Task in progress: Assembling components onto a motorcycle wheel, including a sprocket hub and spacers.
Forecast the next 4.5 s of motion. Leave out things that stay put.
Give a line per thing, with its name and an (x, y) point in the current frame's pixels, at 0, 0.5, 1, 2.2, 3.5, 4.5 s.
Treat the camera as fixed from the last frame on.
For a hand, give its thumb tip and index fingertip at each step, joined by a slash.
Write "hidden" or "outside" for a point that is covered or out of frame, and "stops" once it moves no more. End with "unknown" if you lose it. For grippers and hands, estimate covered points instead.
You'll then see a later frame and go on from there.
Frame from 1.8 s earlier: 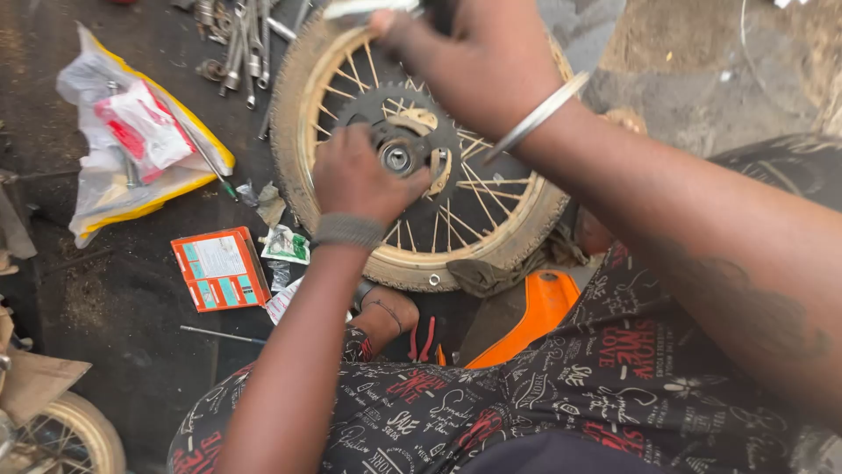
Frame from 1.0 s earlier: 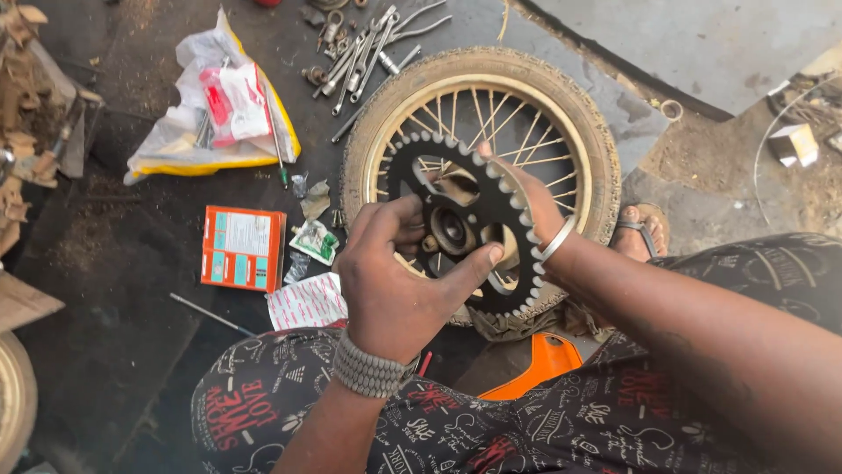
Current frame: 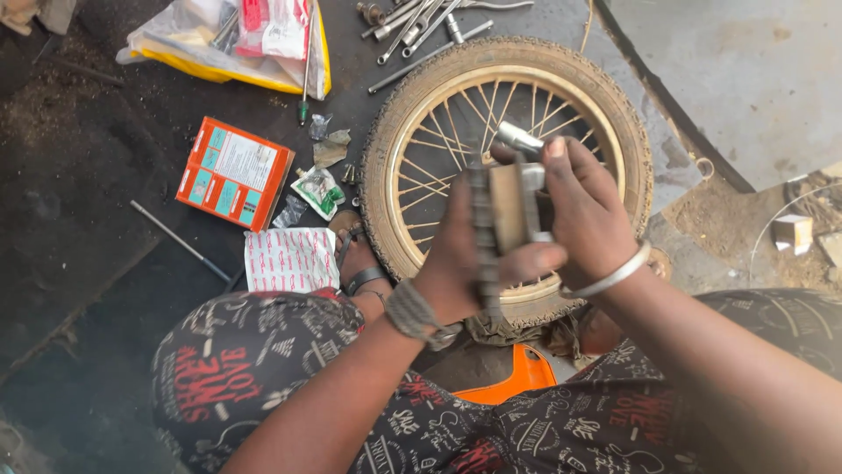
black toothed sprocket with metal hub: (500, 237) (447, 267) (453, 260) (454, 265) (511, 265) (547, 248)
shiny metal spacer sleeve: (521, 140) (543, 261) (526, 267) (509, 278) (441, 259) (531, 230)
left hand: (553, 256)/(515, 164) (434, 283)/(460, 220) (429, 327)/(476, 234) (436, 335)/(509, 229) (562, 371)/(516, 200) (556, 311)/(514, 196)
right hand: (566, 138)/(522, 148) (580, 285)/(574, 262) (567, 297)/(567, 247) (530, 318)/(529, 283) (527, 256)/(552, 217) (571, 234)/(553, 198)

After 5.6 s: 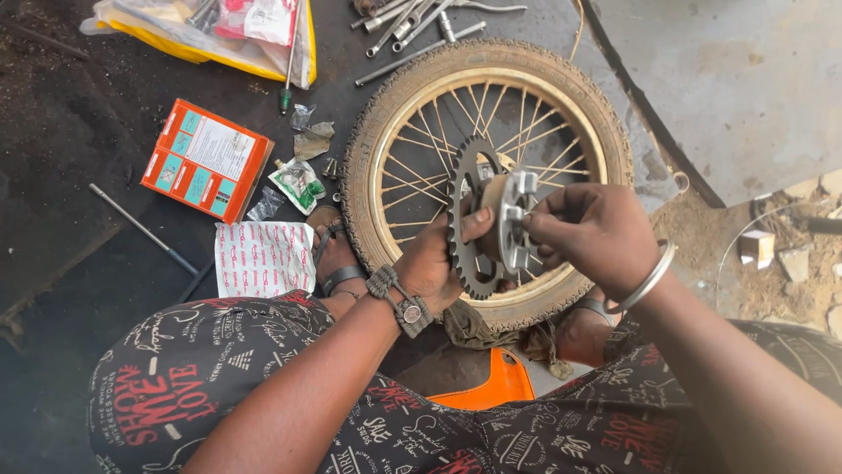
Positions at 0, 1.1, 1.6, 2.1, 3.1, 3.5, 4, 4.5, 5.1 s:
black toothed sprocket with metal hub: (487, 217) (488, 194) (477, 184) stops
shiny metal spacer sleeve: (521, 225) (671, 189) (586, 161) (332, 155) (112, 113) (344, 139) (456, 202) (442, 201) (432, 190)
green and white grease sachet: (297, 184) (297, 184) (297, 184) hidden hidden (450, 210) (512, 247) (497, 232) (501, 205)
left hand: (486, 210)/(505, 205) (492, 226)/(482, 162) (507, 172)/(515, 155) (310, 174)/(321, 142) (120, 104)/(150, 108) (392, 206)/(390, 152) (501, 219)/(478, 201) (486, 217)/(474, 205) (470, 197)/(457, 188)
right hand: (531, 225)/(533, 223) (695, 198)/(707, 186) (606, 176)/(622, 162) (452, 227)/(455, 202) (314, 207)/(312, 187) (442, 214)/(441, 180) (508, 221)/(506, 204) (513, 214)/(496, 210) (491, 193)/(480, 182)

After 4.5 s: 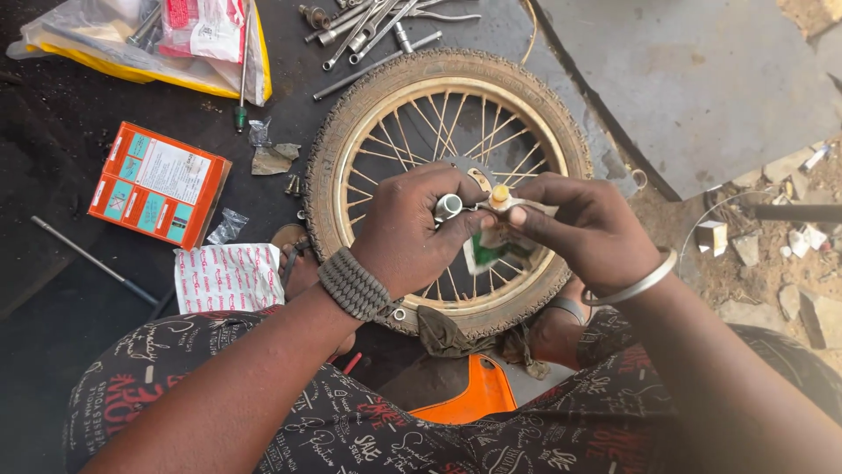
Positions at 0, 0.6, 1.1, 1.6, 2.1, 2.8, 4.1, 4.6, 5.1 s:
shiny metal spacer sleeve: (449, 207) (438, 196) (426, 191) (428, 193) (425, 206) hidden (382, 162) (389, 175) (443, 169)
green and white grease sachet: (500, 234) (500, 209) (471, 228) (479, 227) (469, 239) (301, 196) (250, 169) stops
left hand: (491, 220)/(479, 209) (475, 202)/(462, 193) (465, 202)/(453, 195) (469, 204)/(472, 197) (464, 217)/(464, 218) (296, 208)/(274, 193) (387, 177)/(372, 166) (400, 177)/(388, 189) (439, 195)/(436, 170)
right hand: (515, 216)/(497, 214) (492, 197)/(479, 188) (485, 208)/(482, 146) (488, 204)/(482, 161) (471, 222)/(466, 186) (485, 221)/(494, 176) (550, 188)/(566, 140) (547, 181)/(562, 133) (480, 188)/(508, 113)

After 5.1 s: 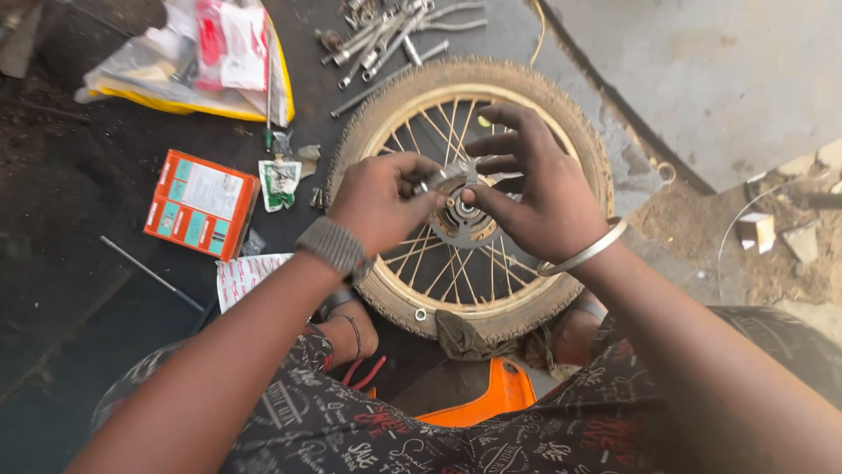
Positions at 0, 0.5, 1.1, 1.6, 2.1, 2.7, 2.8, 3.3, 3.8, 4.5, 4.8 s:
shiny metal spacer sleeve: (441, 178) (453, 182) (425, 168) (427, 179) (420, 164) (424, 167) (432, 174) (433, 184) (435, 185) (436, 185) (440, 195)
left hand: (438, 204)/(436, 180) (431, 201)/(426, 164) (410, 186)/(404, 164) (400, 158)/(393, 176) (394, 158)/(390, 162) (394, 169)/(399, 147) (401, 178)/(406, 149) (404, 188)/(414, 157) (406, 189)/(416, 161) (414, 174)/(413, 167) (420, 168)/(408, 184)
right hand: (468, 195)/(489, 119) (484, 192)/(505, 125) (499, 216)/(434, 178) (505, 205)/(442, 153) (489, 220)/(426, 206) (501, 227)/(445, 202) (507, 220)/(453, 152) (517, 209)/(465, 175) (492, 246)/(432, 184) (502, 231)/(447, 187) (492, 223)/(447, 172)

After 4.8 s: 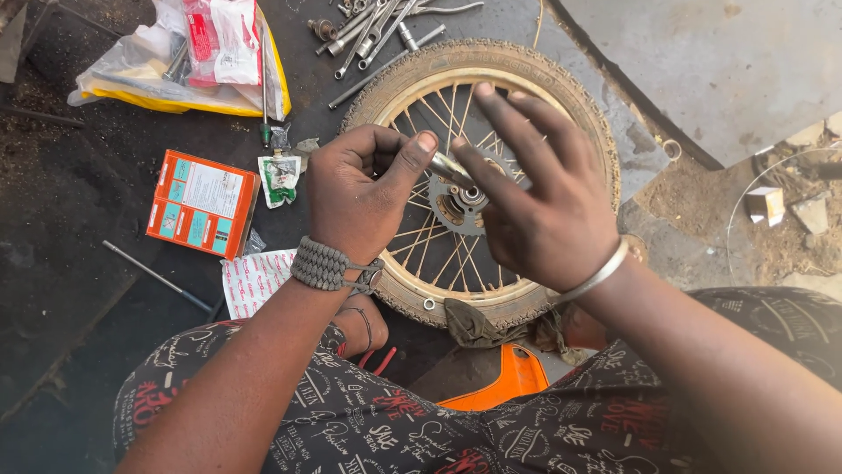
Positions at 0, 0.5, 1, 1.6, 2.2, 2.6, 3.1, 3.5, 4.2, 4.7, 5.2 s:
shiny metal spacer sleeve: (450, 170) (446, 171) (440, 166) (430, 156) (433, 152) (439, 144) (458, 148) (465, 157) (464, 162) (457, 160) (459, 201)
left hand: (429, 142)/(417, 161) (431, 138)/(410, 169) (417, 130)/(406, 170) (418, 131)/(407, 165) (408, 121)/(399, 158) (408, 129)/(411, 145) (427, 152)/(430, 132) (435, 162)/(440, 136) (439, 163)/(441, 140) (433, 162)/(439, 135) (445, 182)/(466, 149)
right hand: (504, 195)/(457, 144) (496, 196)/(457, 154) (478, 201)/(425, 179) (505, 198)/(441, 151) (491, 211)/(434, 184) (531, 185)/(462, 157) (538, 184)/(489, 117) (525, 210)/(464, 186) (515, 203)/(460, 191) (533, 193)/(480, 148) (522, 204)/(479, 163)

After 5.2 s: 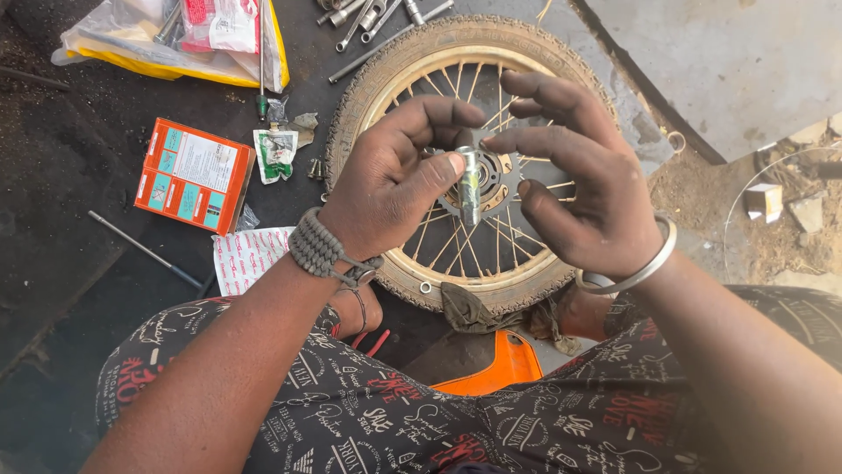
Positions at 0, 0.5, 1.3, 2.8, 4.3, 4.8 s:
shiny metal spacer sleeve: (468, 186) (468, 173) (472, 194) (503, 163) (457, 143) (449, 131)
left hand: (455, 164)/(477, 131) (442, 143)/(461, 99) (455, 161)/(467, 113) (456, 174)/(471, 162) (425, 142)/(431, 132) (407, 143)/(422, 147)
right hand: (534, 190)/(493, 145) (532, 179)/(472, 135) (522, 176)/(499, 112) (526, 182)/(566, 92) (538, 161)/(488, 132) (547, 156)/(507, 112)

